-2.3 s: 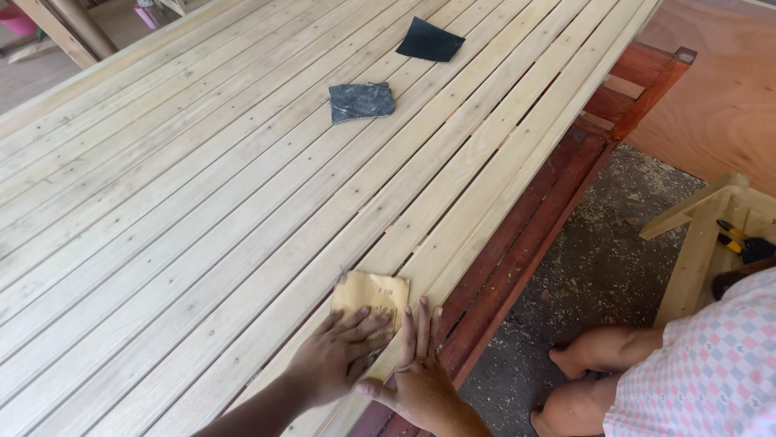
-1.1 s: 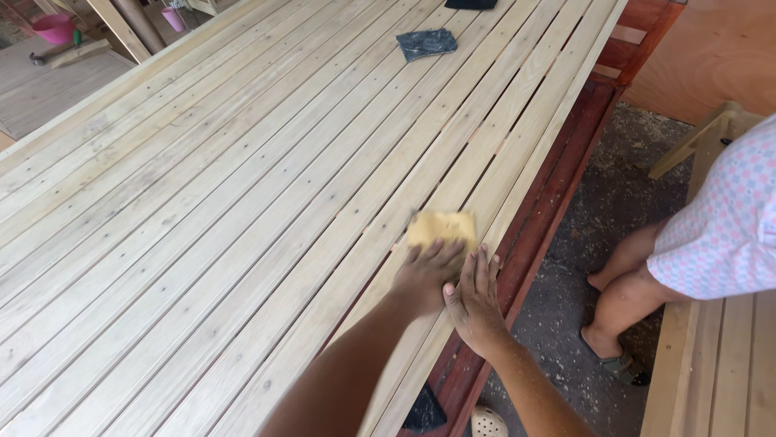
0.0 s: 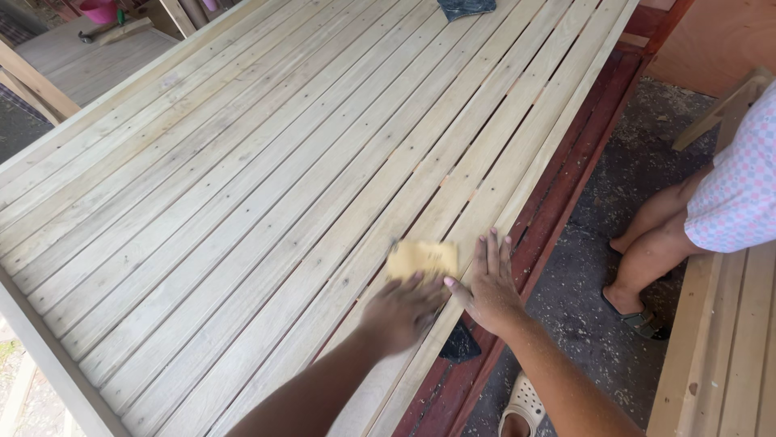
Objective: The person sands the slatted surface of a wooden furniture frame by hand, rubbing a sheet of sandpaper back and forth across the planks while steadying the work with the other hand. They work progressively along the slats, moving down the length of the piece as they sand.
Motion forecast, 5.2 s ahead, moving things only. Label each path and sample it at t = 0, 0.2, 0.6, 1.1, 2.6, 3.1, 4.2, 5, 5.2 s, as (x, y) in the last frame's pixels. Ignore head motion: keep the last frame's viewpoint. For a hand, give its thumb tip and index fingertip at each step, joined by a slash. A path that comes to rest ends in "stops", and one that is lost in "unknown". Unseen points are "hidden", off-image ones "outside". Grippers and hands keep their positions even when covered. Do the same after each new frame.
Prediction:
yellow sandpaper sheet: (421, 269) (441, 244) (425, 268) (408, 283) (396, 319) (436, 270) (430, 244) (407, 312) (435, 263)
left hand: (437, 317)/(449, 290) (453, 288)/(466, 263) (448, 309)/(457, 281) (426, 331)/(435, 303) (417, 321)/(420, 291) (456, 281)/(459, 245) (462, 253)/(466, 223) (437, 330)/(454, 304) (462, 273)/(477, 249)
right hand: (445, 278)/(485, 234) (453, 279)/(484, 236) (452, 293)/(476, 248) (464, 284)/(473, 258) (398, 389)/(409, 369) (441, 317)/(461, 265) (420, 320)/(458, 259) (464, 307)/(501, 265) (470, 313)/(500, 272)

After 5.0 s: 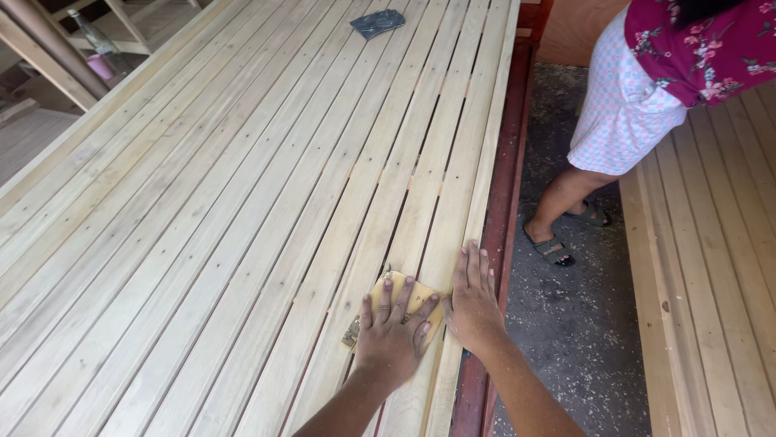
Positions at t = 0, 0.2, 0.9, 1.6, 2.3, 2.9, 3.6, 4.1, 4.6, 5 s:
yellow sandpaper sheet: (394, 316) (407, 261) (428, 211) (407, 273) (440, 178) (450, 177) (424, 306) (416, 324) (458, 216) (464, 228)
left hand: (428, 324)/(436, 294) (435, 263)/(441, 238) (454, 211)/(462, 190) (435, 283)/(446, 251) (466, 175)/(467, 154) (479, 179)/(480, 156) (448, 333)/(437, 301) (363, 283)/(360, 260) (384, 245)/(388, 220) (399, 224)/(408, 203)
right hand: (445, 294)/(467, 246) (452, 299)/(468, 252) (465, 304)/(474, 259) (461, 301)/(470, 254) (473, 243)/(484, 208) (474, 242)/(486, 206) (433, 299)/(453, 279) (362, 321)/(408, 287) (420, 220)/(451, 197) (415, 273)/(455, 253)

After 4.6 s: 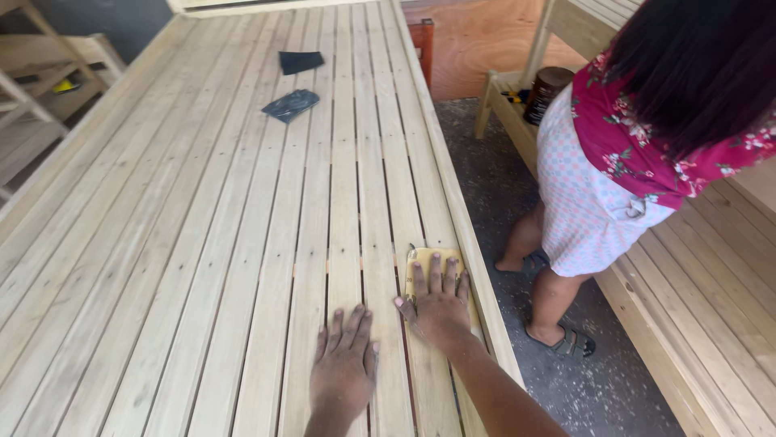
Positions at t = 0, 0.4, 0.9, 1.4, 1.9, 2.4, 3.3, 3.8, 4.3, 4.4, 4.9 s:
yellow sandpaper sheet: (436, 282) (450, 294) (444, 271) (438, 275) (439, 270) (441, 274) (429, 302) (424, 274) (421, 257) (419, 249) (413, 242)
left hand: (373, 343)/(365, 310) (382, 313)/(382, 286) stops
right hand: (400, 299)/(421, 263) (418, 364)/(449, 324) (436, 299)/(437, 267) (432, 302)/(440, 269) (434, 307)/(440, 266) (434, 305)/(442, 270) (418, 337)/(416, 301) (410, 303)/(410, 264) (411, 287)/(405, 253) (412, 279)/(410, 246) (413, 272)/(406, 239)

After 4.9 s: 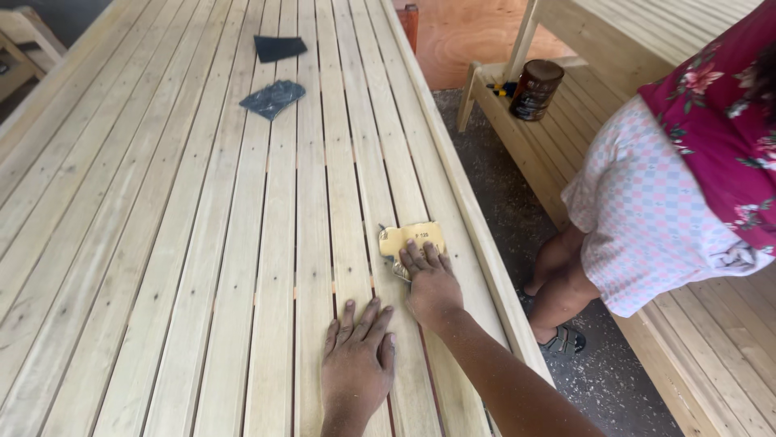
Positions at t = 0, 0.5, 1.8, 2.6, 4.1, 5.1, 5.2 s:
yellow sandpaper sheet: (412, 249) (450, 415) (472, 430) (440, 337) (424, 311) (434, 368) (436, 379)
left hand: (388, 336)/(387, 305) (375, 331)/(375, 304) (393, 333)/(387, 307) (388, 336)/(381, 310) (383, 337)/(377, 310) (380, 332)/(367, 297) (382, 339)/(367, 300)
right hand: (414, 282)/(404, 246) outside/(436, 404) outside/(453, 420) (422, 381)/(434, 334) (403, 352)/(420, 304) (422, 418)/(428, 364) (431, 429)/(429, 379)

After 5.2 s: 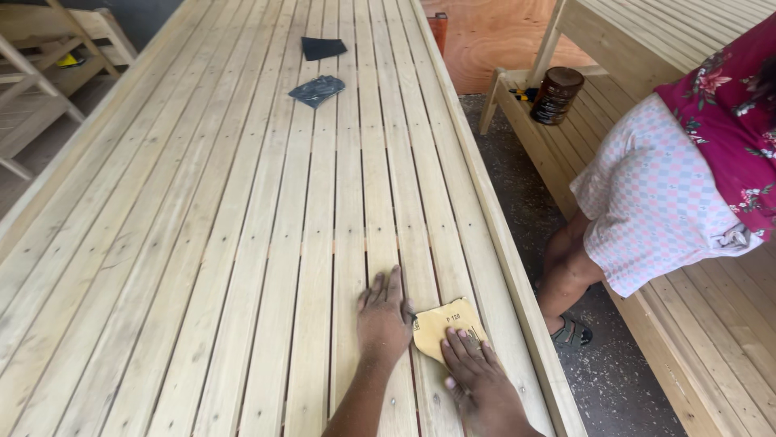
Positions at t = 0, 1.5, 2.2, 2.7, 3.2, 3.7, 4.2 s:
yellow sandpaper sheet: (450, 336) (411, 343) (416, 298) (416, 301) (414, 322) (418, 306) (411, 252)
left hand: (405, 300)/(394, 267) (446, 364)/(454, 345) (450, 322)/(457, 310) (452, 315)/(460, 301) (448, 330)/(456, 312) (451, 320)/(457, 309) (442, 258)/(446, 255)
right hand: (444, 377)/(444, 337) (484, 344)/(477, 308) (489, 339)/(482, 301) (486, 341)/(479, 298) (483, 342)/(479, 299) (488, 345)/(482, 300) (475, 302)/(472, 272)

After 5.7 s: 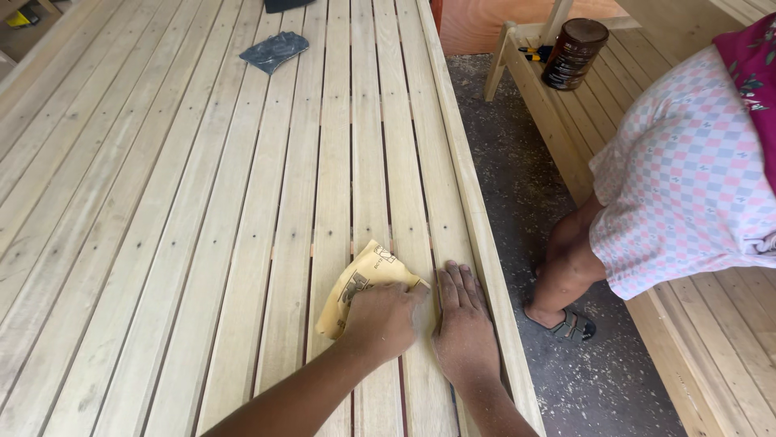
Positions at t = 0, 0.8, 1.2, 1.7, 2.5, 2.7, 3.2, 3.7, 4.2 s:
yellow sandpaper sheet: (367, 294) (381, 382) (329, 366) (330, 359) (356, 273) (371, 362) (402, 422) (413, 391) (411, 353)
left hand: (400, 311)/(418, 291) (413, 423)/(433, 394) (379, 396)/(375, 340) (386, 399)/(398, 358) (419, 295)/(410, 256) (448, 395)/(436, 332) (325, 336)/(311, 296) (338, 317)/(333, 282) (341, 319)/(336, 284)
right hand: (457, 312)/(449, 265) (442, 291)/(448, 261) (422, 334)/(433, 295) (420, 344)/(429, 299) (430, 339)/(442, 299) (444, 330)/(456, 294) (360, 427)/(386, 377) (382, 405)/(402, 356) (380, 368)/(400, 323)

